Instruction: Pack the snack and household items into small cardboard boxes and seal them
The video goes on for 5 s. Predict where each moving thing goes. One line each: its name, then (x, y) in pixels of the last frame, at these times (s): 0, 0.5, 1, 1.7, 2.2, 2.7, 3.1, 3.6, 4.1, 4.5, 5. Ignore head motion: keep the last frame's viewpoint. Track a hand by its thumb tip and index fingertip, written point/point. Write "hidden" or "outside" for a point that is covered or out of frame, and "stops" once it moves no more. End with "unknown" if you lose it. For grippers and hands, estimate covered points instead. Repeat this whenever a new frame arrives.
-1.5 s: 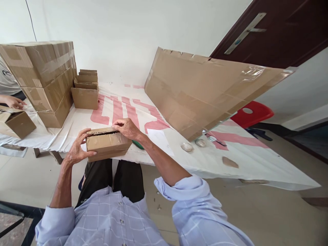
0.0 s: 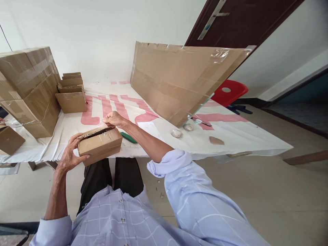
small cardboard box: (100, 146) (100, 145) (97, 142) (98, 142) (99, 143) (100, 144) (100, 143) (97, 142) stops
crumpled wad of clear tape: (176, 133) (176, 133) (176, 133) (178, 128) (177, 131) (176, 132) (176, 133) (171, 128) (170, 131) stops
left hand: (90, 155)/(87, 140) (91, 155)/(86, 141) (89, 151)/(84, 137) (88, 150)/(83, 137) (90, 152)/(85, 137) (91, 154)/(85, 138) (90, 156)/(81, 132) (89, 151)/(80, 131) stops
right hand: (100, 122)/(109, 122) (99, 122)/(104, 124) (132, 111)/(131, 115) (178, 129)/(173, 130) (175, 130)/(174, 131) (172, 133)/(174, 132) (173, 131)/(174, 130) (167, 130)/(166, 129) (170, 127)/(166, 128) (165, 132)/(166, 130) (165, 133)/(165, 130)

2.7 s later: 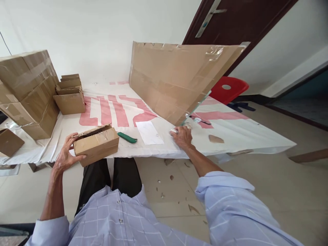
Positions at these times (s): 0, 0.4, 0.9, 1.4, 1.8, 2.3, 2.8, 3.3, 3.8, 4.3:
crumpled wad of clear tape: (174, 131) (174, 132) (169, 128) (168, 130) (167, 130) (167, 130) (169, 130) (172, 130) (177, 127) (178, 129)
left hand: (87, 155)/(81, 139) (87, 157)/(78, 133) (85, 152)/(77, 132) stops
right hand: (171, 132)/(173, 131) (171, 130)/(173, 129) (165, 129)/(164, 129) (168, 126)/(164, 127) (164, 131)/(164, 129) (164, 133)/(163, 129) (170, 132)/(169, 128) (169, 131)/(169, 129) (177, 120)/(176, 123) (177, 122)/(177, 127)

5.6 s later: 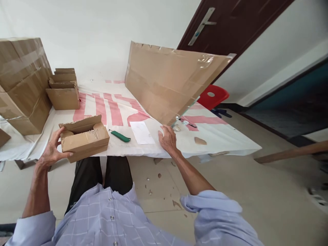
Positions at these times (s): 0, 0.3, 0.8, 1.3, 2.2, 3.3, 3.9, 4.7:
small cardboard box: (85, 139) (86, 141) (85, 143) (87, 144) (95, 142) (98, 142) stops
left hand: (74, 151)/(65, 127) (75, 154)/(66, 129) (76, 157)/(68, 131) (76, 156)/(68, 131) (86, 160)/(71, 128) (95, 160)/(86, 130) stops
right hand: (158, 131)/(156, 126) (109, 129)/(104, 125) (98, 144)/(95, 143) (100, 153)/(98, 156) (103, 140)/(103, 143) (92, 137)/(95, 139) (92, 134)/(95, 138) (92, 134)/(94, 137)

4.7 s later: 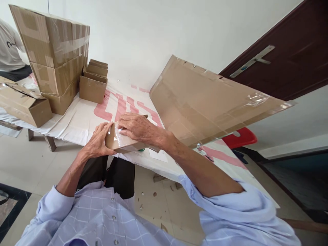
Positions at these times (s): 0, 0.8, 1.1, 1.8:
small cardboard box: (124, 138) (126, 139) (123, 133) (96, 123)
left hand: (115, 153)/(116, 122) (116, 153)/(116, 122) (107, 149)/(106, 121) (87, 143)/(83, 125)
right hand: (119, 129)/(120, 132) (120, 125)/(123, 130) (137, 108)/(139, 113) (179, 144)/(178, 147)

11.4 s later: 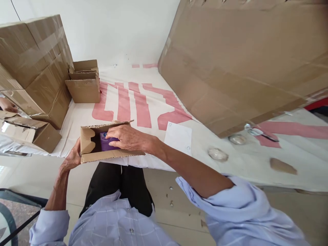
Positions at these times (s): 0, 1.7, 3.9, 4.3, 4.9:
small cardboard box: (105, 143) hidden (111, 138) stops
purple plastic packet: hidden (106, 139) (90, 104) (80, 65) (90, 95)

